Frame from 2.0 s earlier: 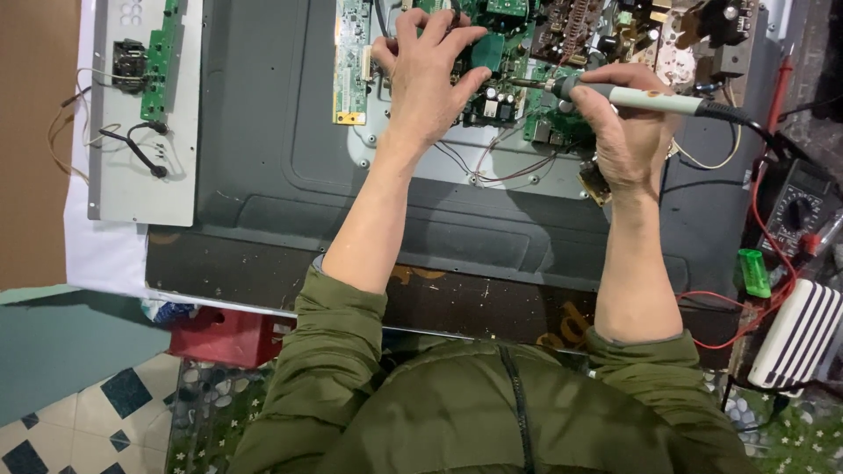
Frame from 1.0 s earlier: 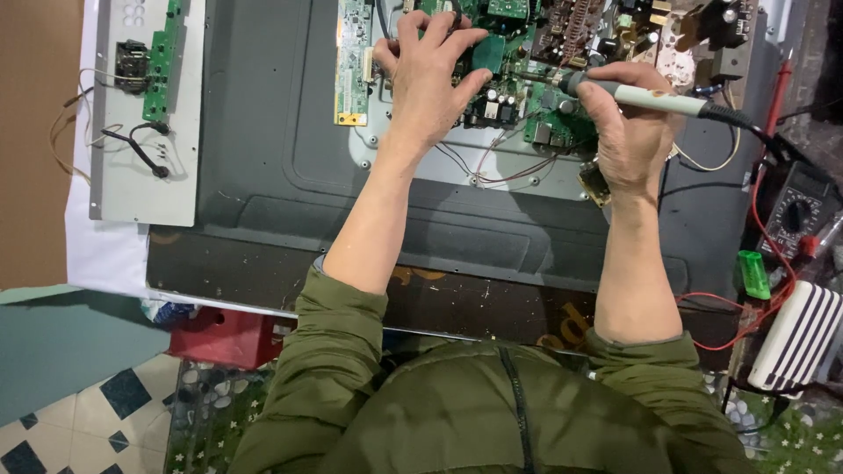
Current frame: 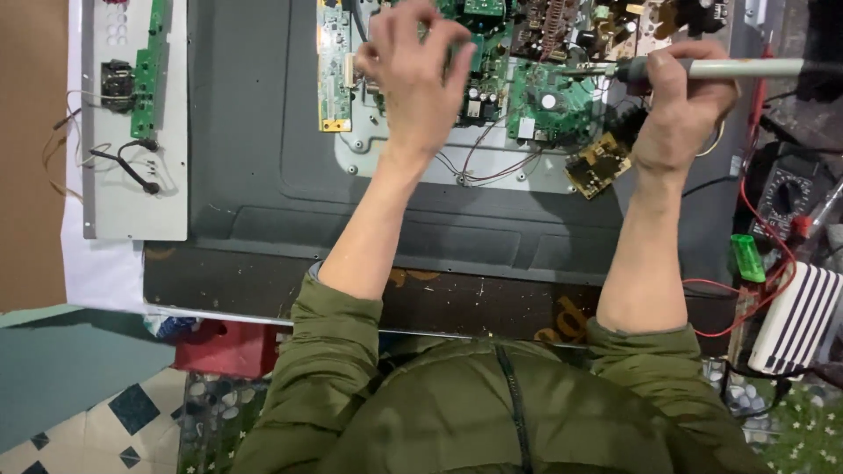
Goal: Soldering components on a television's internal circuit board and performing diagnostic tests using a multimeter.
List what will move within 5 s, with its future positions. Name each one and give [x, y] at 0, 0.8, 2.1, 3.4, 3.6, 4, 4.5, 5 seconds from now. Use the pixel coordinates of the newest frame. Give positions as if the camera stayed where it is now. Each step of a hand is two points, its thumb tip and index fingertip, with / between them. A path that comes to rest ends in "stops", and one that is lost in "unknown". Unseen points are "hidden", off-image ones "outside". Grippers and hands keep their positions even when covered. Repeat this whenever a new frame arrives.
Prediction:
soldering iron with pale grey handle: [705, 68] [680, 67] stops
left hand: [467, 39]/[462, 36] [517, 105]/[525, 87] stops
right hand: [660, 54]/[664, 60] [636, 58]/[639, 61] stops

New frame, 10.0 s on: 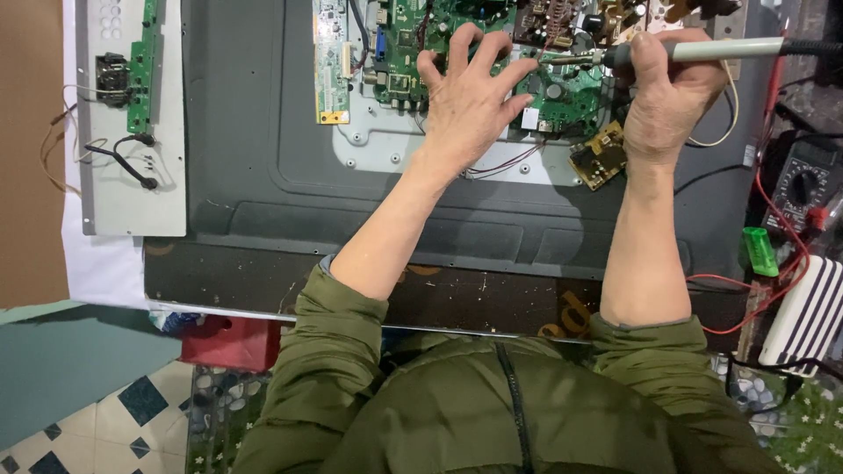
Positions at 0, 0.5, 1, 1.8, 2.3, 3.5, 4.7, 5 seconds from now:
right hand: [644, 37]/[650, 48] [644, 35]/[648, 47] [643, 36]/[646, 47] [645, 36]/[648, 48] [646, 38]/[654, 48] [652, 37]/[659, 47] [659, 37]/[658, 52] [659, 37]/[669, 44]

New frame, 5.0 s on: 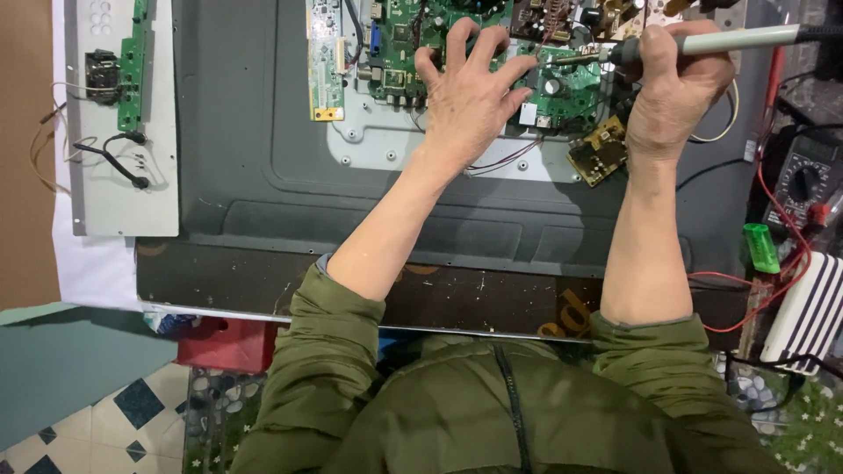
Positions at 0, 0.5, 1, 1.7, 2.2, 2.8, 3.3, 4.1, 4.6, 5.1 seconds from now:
left hand: [523, 88]/[526, 66] [524, 88]/[527, 67] [523, 89]/[527, 68] [524, 88]/[526, 65] [493, 55]/[491, 33] [409, 62]/[407, 73] [439, 69]/[433, 82] [439, 73]/[435, 84] [441, 69]/[435, 77] [438, 69]/[429, 81]
right hand: [659, 31]/[669, 38] [660, 32]/[660, 43] [656, 31]/[660, 42] [649, 30]/[652, 44] [655, 27]/[662, 35] [660, 35]/[665, 44] [661, 35]/[663, 43] [657, 32]/[663, 41] [648, 31]/[659, 44] [641, 41]/[654, 45]

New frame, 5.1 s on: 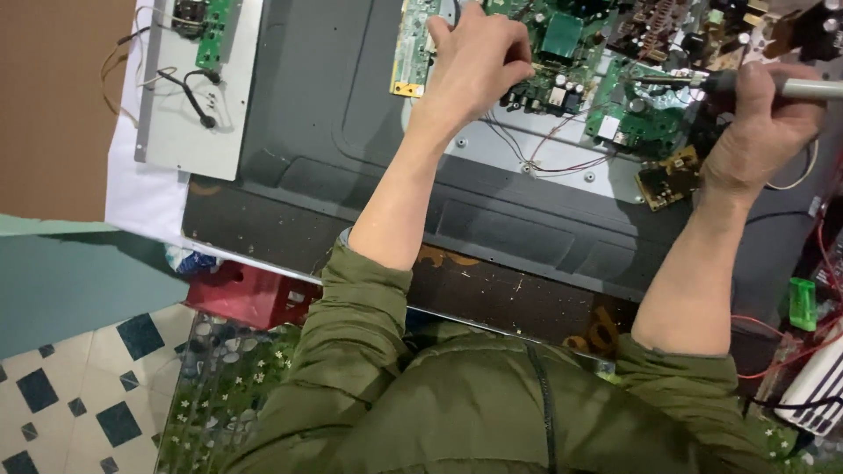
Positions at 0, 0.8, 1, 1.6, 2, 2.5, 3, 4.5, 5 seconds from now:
left hand: [529, 63]/[517, 74] [532, 66]/[523, 78] [533, 67]/[523, 79] [535, 69]/[525, 78] [532, 69]/[526, 79] [535, 69]/[526, 78] [533, 70]/[525, 79] [575, 111]/[570, 79] [572, 110]/[566, 84]
right hand: [747, 74]/[756, 80] [760, 71]/[754, 79] [754, 70]/[749, 80] [762, 68]/[760, 78] [749, 70]/[753, 80] [757, 72]/[753, 81] [751, 72]/[748, 82] [766, 68]/[758, 80] [764, 69]/[757, 82]

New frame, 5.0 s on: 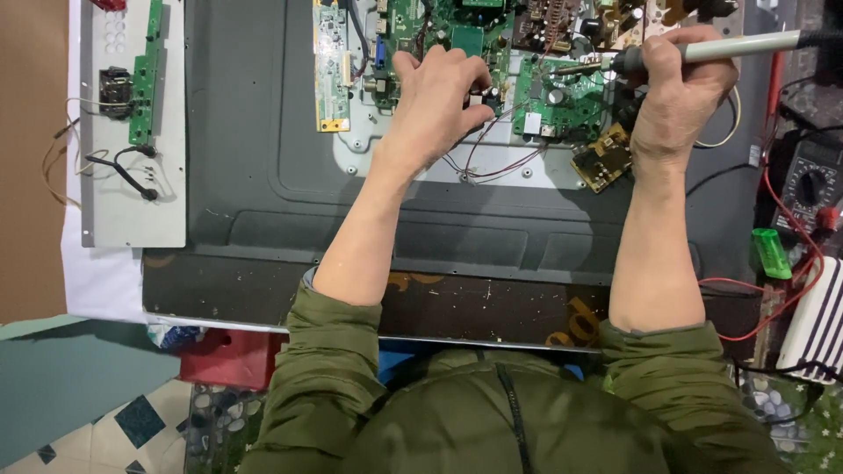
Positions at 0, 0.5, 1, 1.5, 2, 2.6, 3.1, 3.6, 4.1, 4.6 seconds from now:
narrow white circuit strip with yellow ends: [331, 65] [332, 42] [333, 20] [324, 22] [323, 23] [334, 67] stops
left hand: [494, 113]/[482, 90] [380, 40]/[367, 40] [397, 60]/[371, 26] [378, 68]/[377, 54] [390, 68]/[376, 39] [541, 145]/[528, 111] [535, 143]/[522, 114] stops
right hand: [657, 39]/[656, 52] [669, 40]/[671, 48] [665, 36]/[671, 45] [661, 38]/[658, 50] [657, 41]/[654, 51] [659, 37]/[658, 53] [658, 38]/[657, 48] stops

